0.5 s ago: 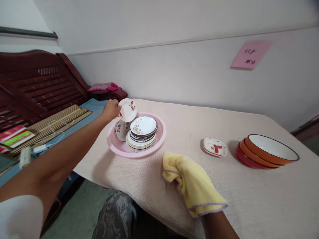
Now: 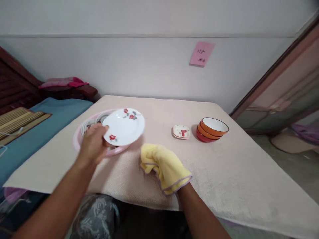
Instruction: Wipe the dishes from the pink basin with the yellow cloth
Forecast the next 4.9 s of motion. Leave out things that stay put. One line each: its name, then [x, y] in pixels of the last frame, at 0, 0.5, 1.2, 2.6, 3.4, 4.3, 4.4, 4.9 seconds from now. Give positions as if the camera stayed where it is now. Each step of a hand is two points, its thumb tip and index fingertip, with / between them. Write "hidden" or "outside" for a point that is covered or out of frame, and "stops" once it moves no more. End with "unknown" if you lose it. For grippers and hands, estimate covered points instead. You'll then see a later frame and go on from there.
yellow cloth: hidden hidden [175, 171] [175, 171] [175, 171] [179, 148] [167, 144] [170, 143]
white plate with red flowers: [123, 127] [157, 150] [160, 151] [156, 146] [158, 146] [155, 143] [156, 142] [157, 147]
stack of orange and red bowls: [212, 129] [212, 129] [212, 130] [206, 125] stops
left hand: [110, 126]/[106, 132] [149, 149]/[145, 153] [153, 149]/[149, 153] [149, 147]/[146, 149] [152, 147]/[151, 146] [153, 149]/[151, 141] [156, 152]/[155, 144] [159, 155]/[158, 143]

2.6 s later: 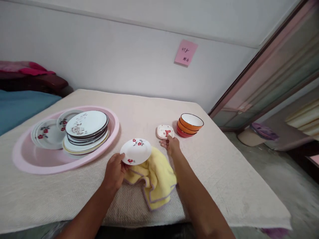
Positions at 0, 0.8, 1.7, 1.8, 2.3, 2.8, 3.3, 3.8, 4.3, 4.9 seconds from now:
yellow cloth: [157, 177] [157, 177] [160, 153] [147, 150] [151, 148] [142, 142] [137, 148] [139, 148] [144, 151] [148, 161]
white plate with red flowers: [136, 151] [138, 151] [135, 148] [135, 147] [136, 153] [131, 158] [132, 156] [133, 153] [134, 150] [140, 157]
left hand: [127, 153]/[124, 156] [130, 153]/[129, 151] [131, 156]/[130, 145] [135, 159]/[134, 149] [138, 163]/[137, 148] [136, 165]/[135, 148] [136, 166]/[134, 152] [134, 160]/[134, 150] [132, 160]/[132, 146] [136, 167]/[138, 152]
right hand: [167, 134]/[167, 136] [166, 135]/[166, 139] [168, 144]/[167, 138] [146, 152]/[146, 144] [146, 147]/[145, 140] [133, 155]/[131, 145] [136, 165]/[125, 159] [141, 169]/[136, 168] [146, 160]/[141, 154] [153, 149]/[152, 147]

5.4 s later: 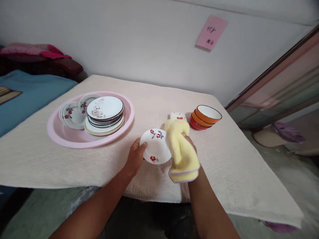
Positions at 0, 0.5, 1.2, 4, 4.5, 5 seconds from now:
yellow cloth: [181, 149] [168, 158] [165, 146] hidden [159, 159] [154, 158]
white plate with red flowers: [156, 146] [150, 148] [153, 136] [147, 130] [156, 137] [153, 134]
left hand: [148, 143]/[150, 139] [143, 140]/[145, 142] [149, 140]/[148, 140] [145, 137]/[143, 134] [148, 138]/[150, 140] [142, 136]/[146, 139]
right hand: [180, 135]/[170, 138] [168, 139]/[164, 136] [172, 140]/[168, 138] unknown

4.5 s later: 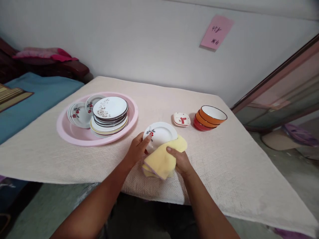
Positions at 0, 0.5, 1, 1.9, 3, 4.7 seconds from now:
yellow cloth: [162, 159] [157, 158] [167, 154] [175, 140] [155, 143] hidden
white plate with red flowers: [160, 137] [156, 134] [157, 134] [164, 139] [164, 134] [174, 163]
left hand: [152, 137]/[153, 140] [146, 136]/[149, 139] [146, 135]/[148, 140] [160, 148]/[161, 137] [152, 142]/[153, 135] [164, 159]/[167, 154]
right hand: [168, 148]/[167, 140] [158, 147]/[157, 143] [170, 145]/[169, 139] [169, 141]/[172, 134] [158, 156]/[154, 153] unknown

